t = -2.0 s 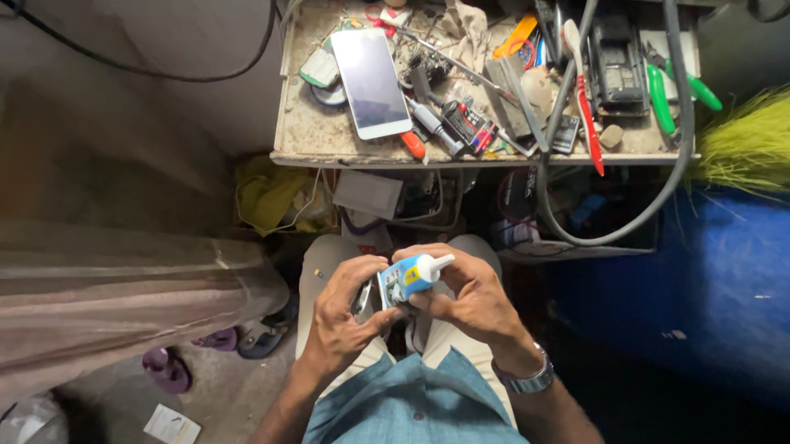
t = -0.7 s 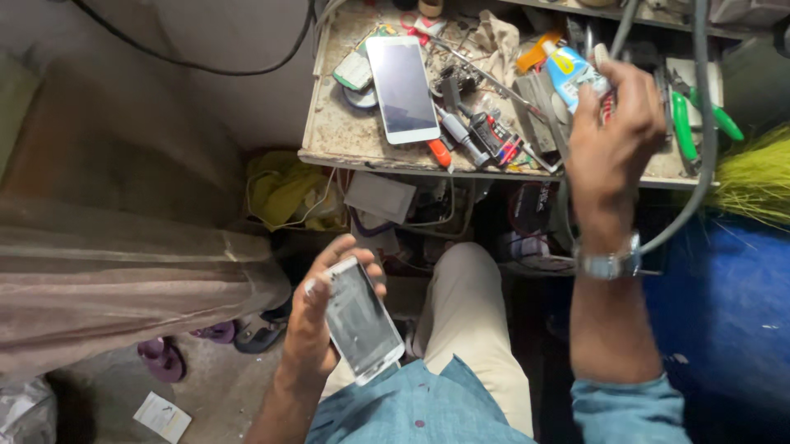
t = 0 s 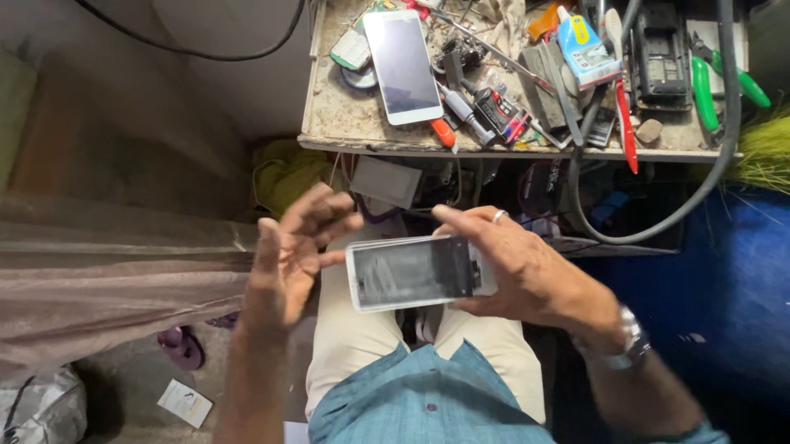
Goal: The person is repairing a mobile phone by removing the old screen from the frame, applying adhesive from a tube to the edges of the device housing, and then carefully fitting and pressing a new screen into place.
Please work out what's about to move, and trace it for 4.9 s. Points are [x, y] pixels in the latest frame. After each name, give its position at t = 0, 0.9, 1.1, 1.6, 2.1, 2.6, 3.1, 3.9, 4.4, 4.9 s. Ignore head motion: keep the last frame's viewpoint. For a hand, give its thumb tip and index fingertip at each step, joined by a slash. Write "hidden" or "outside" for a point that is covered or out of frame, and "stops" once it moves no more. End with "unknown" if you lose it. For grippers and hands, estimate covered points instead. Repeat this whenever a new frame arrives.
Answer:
white phone housing with grey interior: [417, 271] [352, 260] [356, 220] [353, 221] [318, 223] [315, 224] [312, 217] [321, 219] [331, 225] [344, 227]
white-bordered replacement phone screen: [402, 67] [402, 67] [395, 61] [390, 58] [401, 30] [437, 64] [418, 214] [405, 241] [407, 249] [425, 254]
left hand: [260, 226]/[333, 189] [301, 255]/[378, 221] [375, 264]/[322, 183] [394, 258]/[305, 182] [255, 211]/[330, 179] [266, 221]/[320, 176] [254, 216]/[311, 162] [274, 229]/[316, 164] [321, 253]/[321, 171] [329, 254]/[331, 169]
right hand: [450, 310]/[433, 206] [403, 127]/[441, 55] [381, 114]/[439, 36] [392, 107]/[430, 36] [428, 69]/[458, 29] [503, 82]/[457, 68] [459, 269]/[436, 204] [434, 304]/[443, 219] [438, 311]/[447, 224] [452, 319]/[460, 226]

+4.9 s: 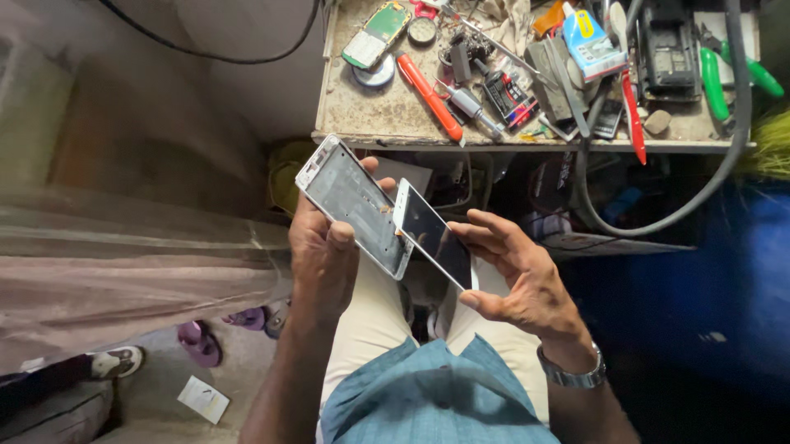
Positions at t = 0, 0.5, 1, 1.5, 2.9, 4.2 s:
white phone housing with grey interior: [355, 207] [384, 212] [390, 217] [397, 224] [400, 226] [436, 219]
white-bordered replacement phone screen: [434, 236] [443, 229] [441, 232] [439, 226] [419, 222] [449, 218]
left hand: [341, 230]/[343, 154] [384, 245]/[369, 157] [395, 259]/[369, 156] [405, 265]/[379, 160] [420, 245]/[410, 176] [438, 252]/[403, 169]
right hand: [462, 303]/[470, 212] [467, 299]/[481, 209] [467, 304]/[485, 213] [462, 298]/[484, 209] [447, 289]/[464, 202] [449, 287]/[458, 205]

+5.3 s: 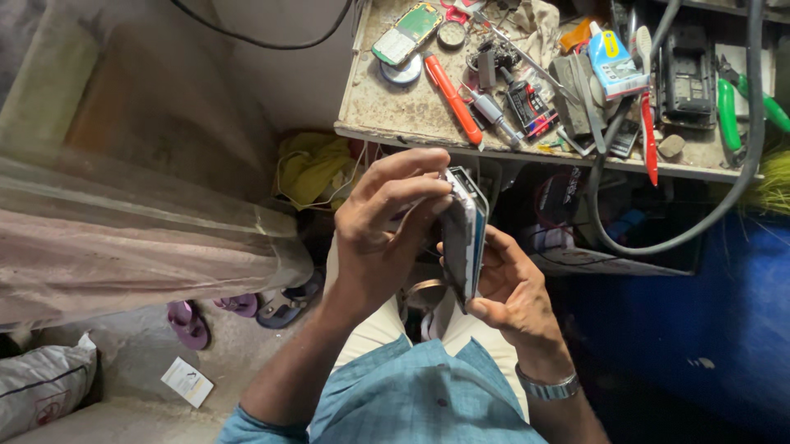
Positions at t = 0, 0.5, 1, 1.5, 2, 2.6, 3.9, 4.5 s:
white phone housing with grey interior: [459, 239] [448, 235] [432, 247] [430, 251] [427, 256] [394, 235] [412, 260] [421, 272]
white-bordered replacement phone screen: [478, 237] [458, 235] [441, 247] [439, 251] [435, 257] [394, 235] [412, 260] [421, 272]
left hand: [447, 203]/[442, 186] [454, 268]/[417, 160] [432, 278]/[416, 163] [424, 284]/[414, 164] [419, 285]/[410, 166] [347, 248]/[354, 140] [356, 257]/[357, 237] [370, 261]/[373, 254]
right hand: [470, 307]/[467, 226] [457, 311]/[468, 238] [447, 318]/[462, 254] [446, 324]/[460, 261] [441, 326]/[457, 264] [474, 301]/[454, 269] [473, 282]/[462, 274] [481, 279]/[470, 273]

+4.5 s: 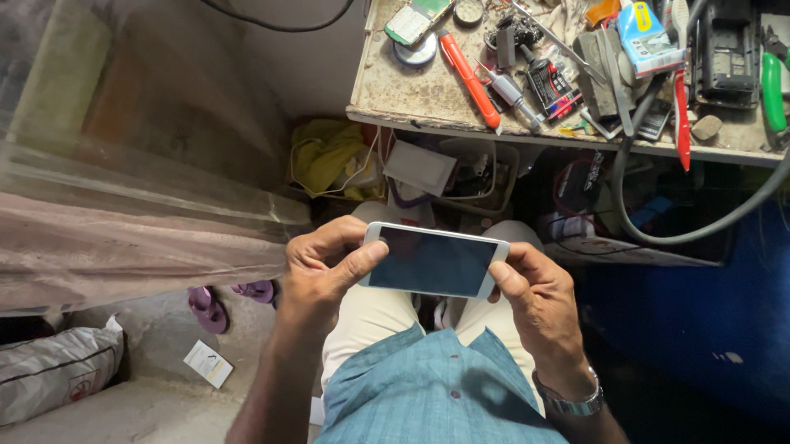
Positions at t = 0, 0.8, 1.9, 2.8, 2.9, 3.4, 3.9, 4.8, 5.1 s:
white phone housing with grey interior: [433, 261] [437, 268] [436, 278] [438, 279] [439, 278] [434, 266] [434, 260] [442, 251] [441, 247]
white-bordered replacement phone screen: [433, 261] [437, 268] [436, 278] [438, 279] [439, 278] [434, 266] [434, 260] [442, 251] [441, 247]
left hand: [381, 251]/[384, 243] [386, 259]/[385, 257] [394, 270]/[399, 251] [396, 270]/[399, 251] [397, 270]/[400, 249] [385, 257]/[390, 239] [384, 269]/[386, 245] [399, 271]/[401, 229] [400, 266]/[401, 226]
right hand: [496, 269]/[484, 263] [495, 275]/[491, 266] [500, 284]/[501, 256] [502, 280]/[506, 253] [502, 276]/[506, 247] [497, 273]/[497, 249] [496, 259]/[489, 235] [493, 263]/[488, 228] [472, 265]/[487, 211]

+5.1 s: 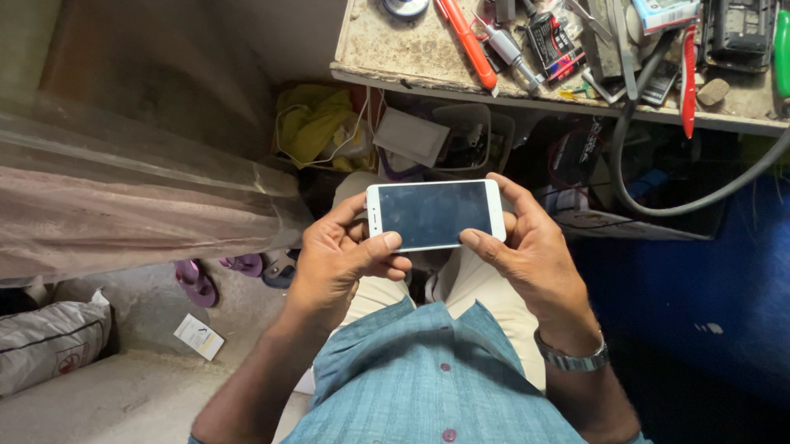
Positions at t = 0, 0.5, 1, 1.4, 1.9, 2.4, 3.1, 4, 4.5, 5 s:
white phone housing with grey interior: [436, 216] [435, 214] [438, 217] [440, 223] [440, 223] [434, 228] [425, 249] [442, 254] [431, 243] [443, 232]
white-bordered replacement phone screen: [436, 216] [435, 214] [438, 217] [440, 223] [440, 223] [434, 228] [425, 253] hidden hidden hidden
left hand: [393, 235]/[394, 194] [396, 242]/[374, 175] [398, 245]/[384, 178] [389, 240]/[390, 205] [383, 233]/[389, 235] [374, 224]/[387, 208] [374, 264]/[374, 246] [399, 283]/[408, 270] [411, 309]/[410, 284] [377, 262]/[372, 233]
right hand: [468, 235]/[485, 180] [467, 229]/[480, 180] [471, 232]/[484, 179] [487, 228]/[493, 178] [496, 226]/[480, 206] [500, 224]/[475, 219] [494, 251]/[490, 219] [496, 256]/[497, 232] [503, 239]/[505, 215] [514, 233]/[515, 199]

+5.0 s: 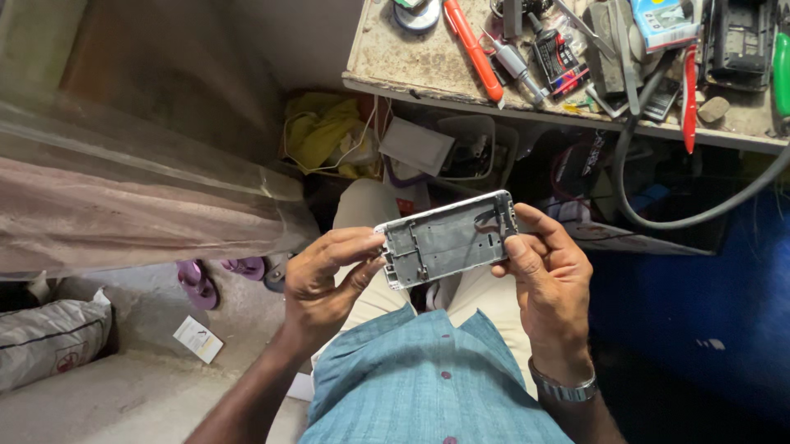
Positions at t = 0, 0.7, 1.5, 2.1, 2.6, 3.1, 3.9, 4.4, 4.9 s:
white phone housing with grey interior: [446, 239] [442, 238] [445, 234] [429, 274] [430, 283] [356, 313] [276, 308] [303, 326] [388, 292]
left hand: [380, 268]/[376, 239] [376, 245]/[380, 220] [383, 244]/[383, 216] [433, 246]/[445, 243] [432, 268]/[444, 219] [354, 266]/[362, 267] [253, 261]/[261, 257] [283, 280]/[291, 276] [385, 250]/[391, 249]
right hand: [516, 242]/[517, 209] [505, 247]/[511, 212] [503, 249]/[510, 215] [483, 263]/[474, 240] [471, 256]/[461, 235] [405, 278]/[396, 250] [515, 261]/[501, 253] [355, 278]/[325, 258] [412, 250]/[402, 253]

